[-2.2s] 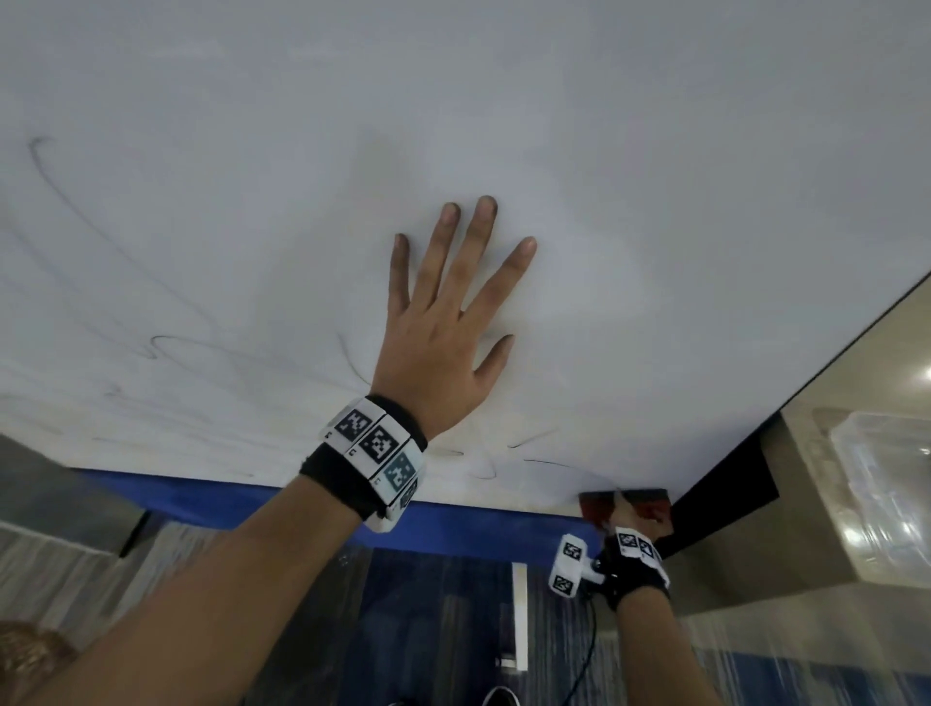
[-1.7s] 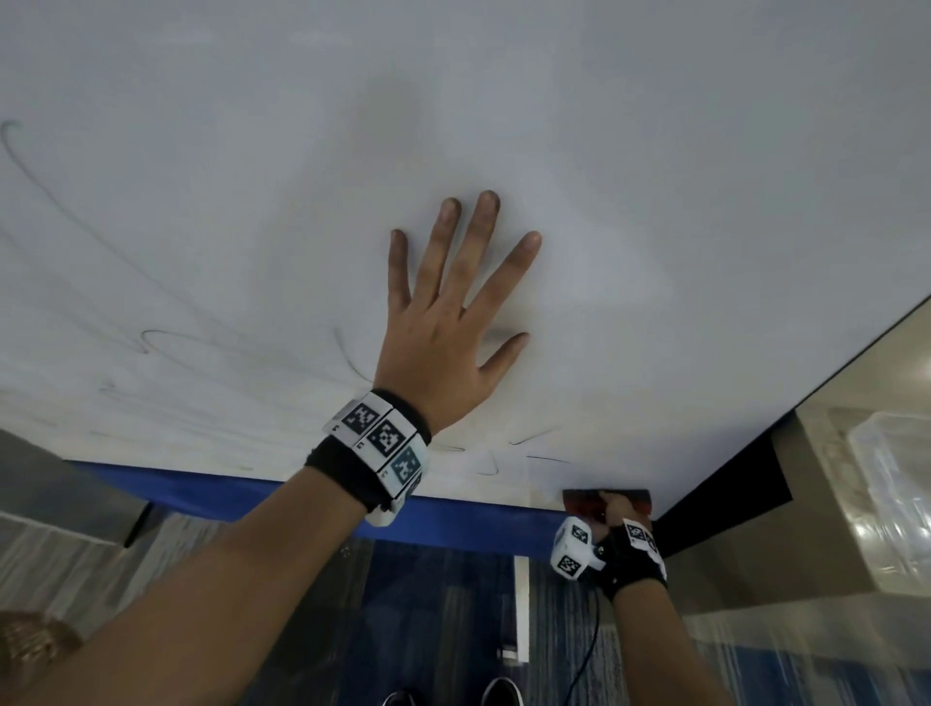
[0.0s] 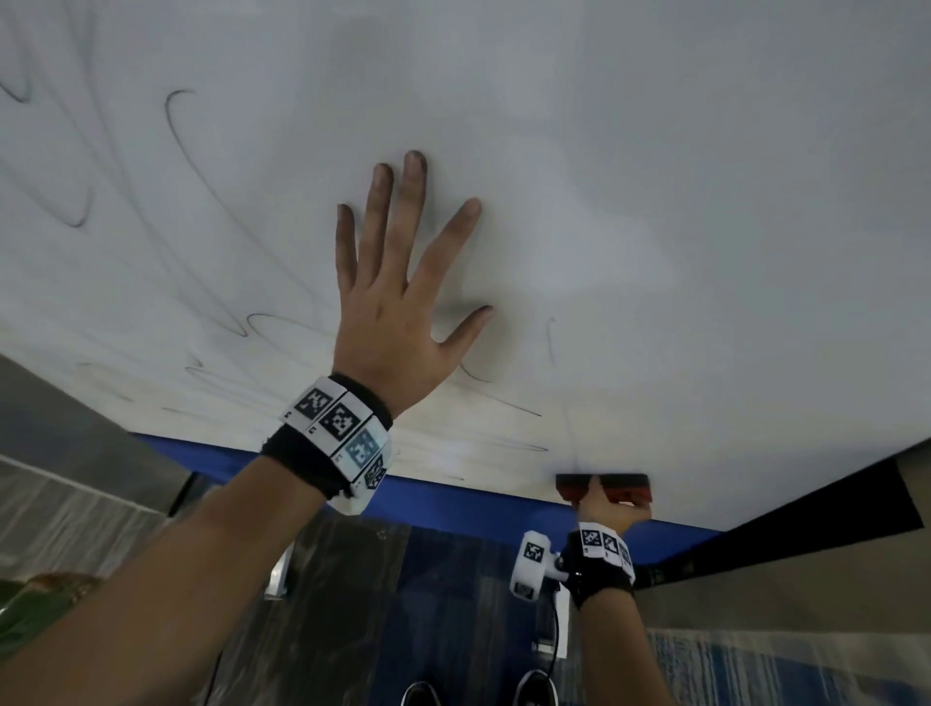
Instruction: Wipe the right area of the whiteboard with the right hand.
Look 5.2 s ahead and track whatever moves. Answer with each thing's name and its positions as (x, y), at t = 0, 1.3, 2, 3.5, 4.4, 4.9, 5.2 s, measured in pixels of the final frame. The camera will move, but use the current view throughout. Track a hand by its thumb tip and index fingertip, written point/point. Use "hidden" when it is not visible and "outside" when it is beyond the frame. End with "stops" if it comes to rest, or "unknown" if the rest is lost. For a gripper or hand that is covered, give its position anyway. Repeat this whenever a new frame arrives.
red whiteboard eraser: (602, 489) (547, 455) (558, 401) hidden hidden (474, 438) (510, 491)
left hand: (490, 296)/(456, 207) (494, 299)/(451, 219) (484, 301)/(453, 230) (341, 222)/(309, 134) (340, 252)/(313, 176) (363, 245)/(323, 180) (361, 249)/(327, 184)
right hand: (586, 471)/(621, 486) (535, 450)/(560, 461) (545, 393)/(570, 411) unknown

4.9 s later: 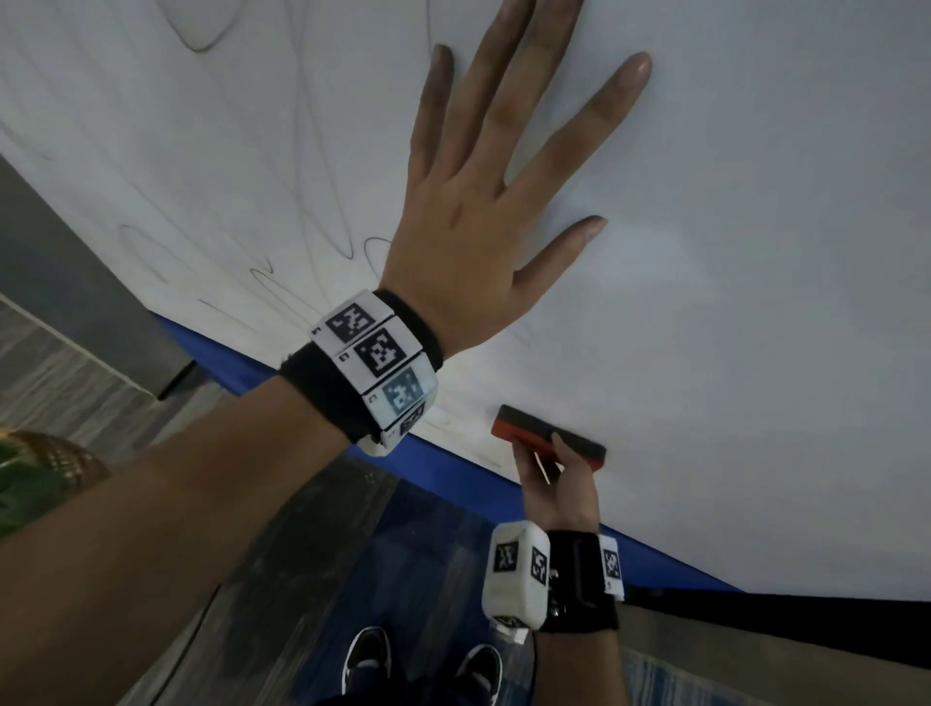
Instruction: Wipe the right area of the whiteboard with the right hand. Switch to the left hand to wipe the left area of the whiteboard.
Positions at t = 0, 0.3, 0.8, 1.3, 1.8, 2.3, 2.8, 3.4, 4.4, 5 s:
red whiteboard eraser: (548, 438) (545, 492) (499, 431) (489, 337) (448, 384) hidden hidden hidden hidden hidden
left hand: (591, 198)/(574, 90) (587, 202)/(578, 97) (579, 203)/(562, 103) (504, 195)/(583, 100) (361, 226)/(436, 135) unknown
right hand: (536, 439)/(541, 430) (545, 490)/(550, 480) (496, 425)/(493, 421) (502, 327)/(488, 324) (469, 380)/(468, 386) unknown

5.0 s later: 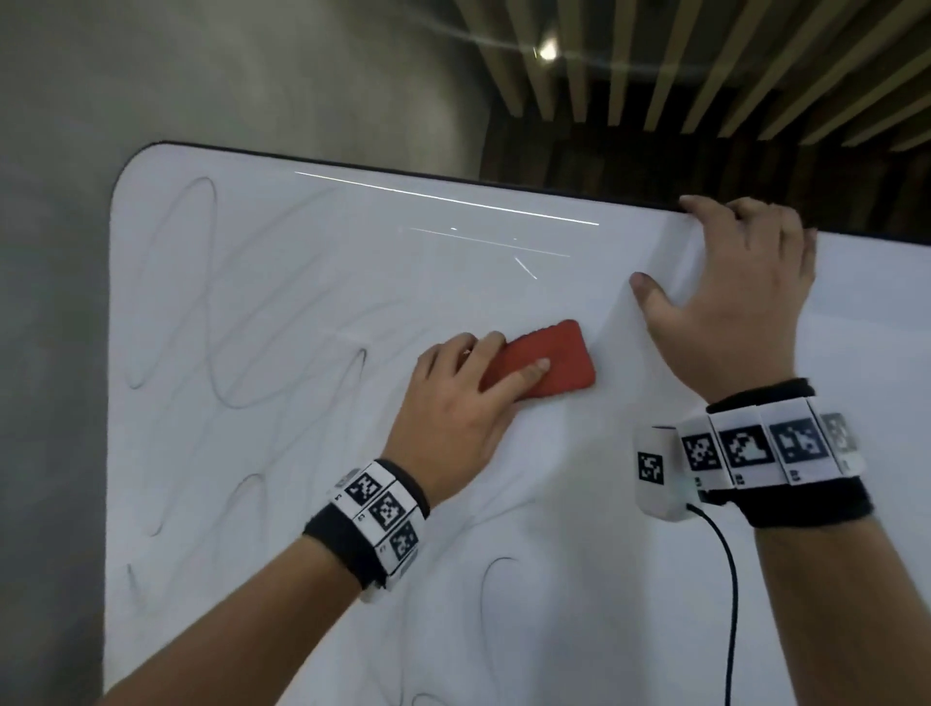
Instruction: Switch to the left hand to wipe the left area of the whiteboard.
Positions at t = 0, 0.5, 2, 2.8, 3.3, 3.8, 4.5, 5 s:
red whiteboard eraser: (537, 364) (231, 214) (392, 329) (315, 305) (187, 195) (216, 197) (206, 268) (199, 310)
left hand: (515, 396)/(532, 358) (252, 241)/(225, 223) (399, 367)/(384, 329) (326, 339)/(304, 304) (205, 223)/(178, 198) (225, 242)/(207, 206) (214, 300)/(190, 263) (211, 337)/(185, 304)
right hand: (644, 273)/(697, 207) (514, 258)/(534, 179) (494, 253)/(525, 182) (493, 250)/(523, 183) (344, 243)/(348, 171) (333, 241)/(352, 177) stops

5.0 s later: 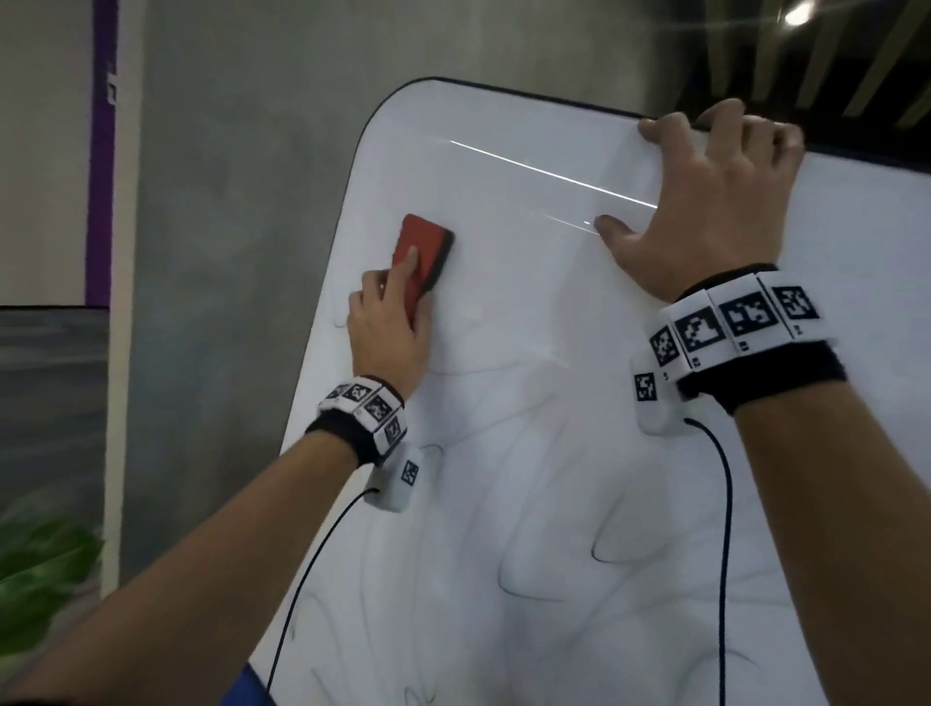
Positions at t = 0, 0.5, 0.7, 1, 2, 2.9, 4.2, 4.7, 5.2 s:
red whiteboard eraser: (420, 263) (346, 282) (409, 264) (341, 325) (427, 289) (415, 306) (589, 470) (575, 424) (683, 508)
left hand: (426, 294)/(409, 254) (372, 299)/(341, 279) (427, 289)/(401, 254) (362, 339)/(330, 324) (451, 313)/(421, 280) (436, 330)/(406, 295) (598, 514)/(583, 455) (591, 463)/(565, 409) (674, 549)/(683, 496)
right hand: (605, 216)/(663, 137) (606, 222)/(662, 136) (604, 219)/(661, 135) (606, 221)/(661, 134) (618, 237)/(652, 129) (738, 369)/(798, 276) (893, 478)/outside outside outside

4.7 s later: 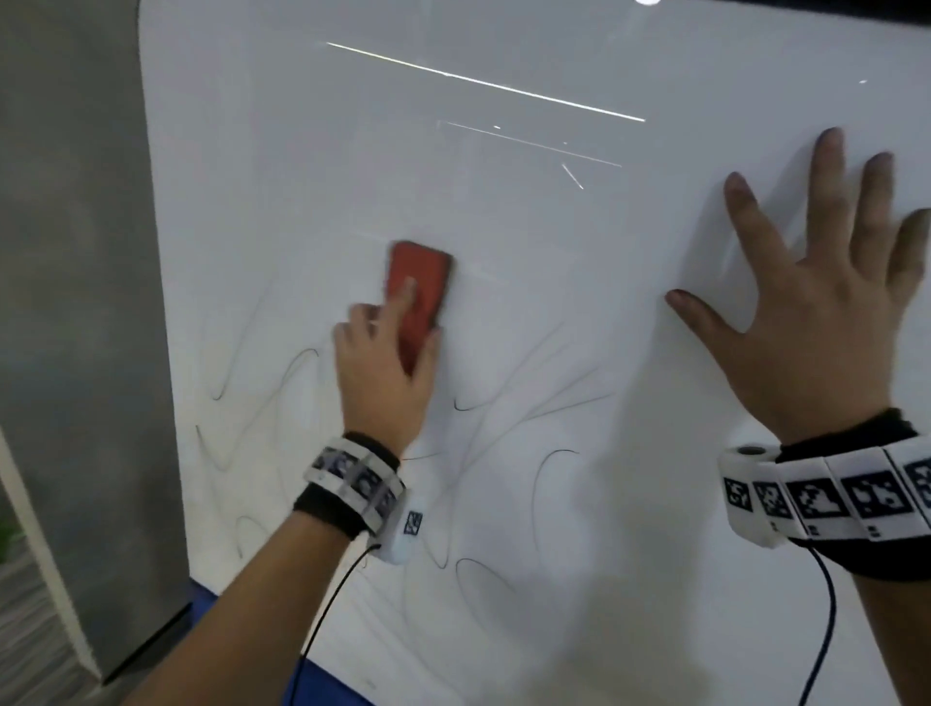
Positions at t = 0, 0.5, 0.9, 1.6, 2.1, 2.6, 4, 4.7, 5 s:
red whiteboard eraser: (415, 297) (510, 349) (518, 332) (564, 373) (503, 274) (561, 350) (560, 544) (543, 581) (421, 438)
left hand: (434, 329)/(404, 285) (508, 383)/(508, 338) (509, 364)/(513, 317) (548, 405)/(558, 364) (503, 322)/(495, 270) (550, 391)/(555, 343) (556, 576)/(556, 535) (522, 606)/(539, 583) (446, 467)/(414, 432)
right hand: (681, 283)/(756, 180) (681, 286)/(753, 182) (682, 286)/(753, 186) (683, 288)/(756, 185) (684, 291)/(752, 190) (713, 301)/(757, 209) (713, 322)/(745, 237) (710, 326)/(740, 244) (705, 328)/(739, 247)

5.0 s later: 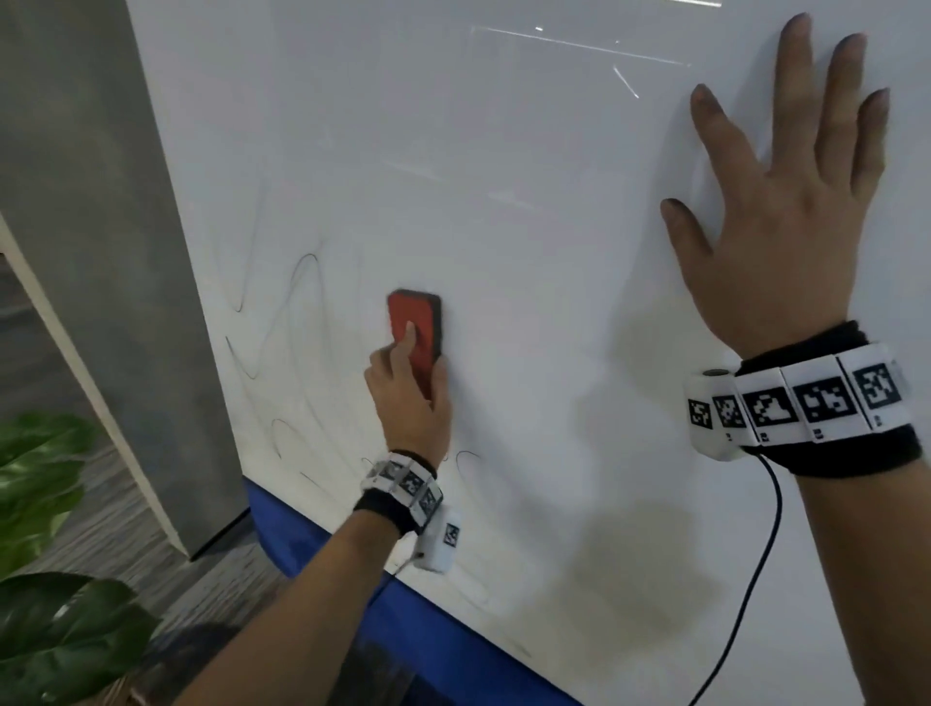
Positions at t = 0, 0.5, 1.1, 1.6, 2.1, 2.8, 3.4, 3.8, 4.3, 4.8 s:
red whiteboard eraser: (416, 335) (341, 292) (406, 280) (400, 259) (334, 273) (315, 168) (243, 233) (255, 216) (247, 293) (265, 304)
left hand: (441, 363)/(410, 329) (370, 315)/(335, 291) (412, 311)/(390, 275) (411, 289)/(385, 254) (355, 291)/(323, 266) (331, 202)/(299, 162) (270, 251)/(233, 231) (273, 242)/(238, 208) (264, 310)/(228, 292) (274, 336)/(243, 303)
right hand: (684, 192)/(723, 91) (653, 204)/(690, 105) (500, 268)/(493, 191) (493, 270)/(487, 185) (452, 251)/(449, 162) (394, 215)/(384, 121) (381, 216)/(373, 117) (381, 220)/(371, 121) (374, 223)/(363, 127) (371, 226)/(360, 137)

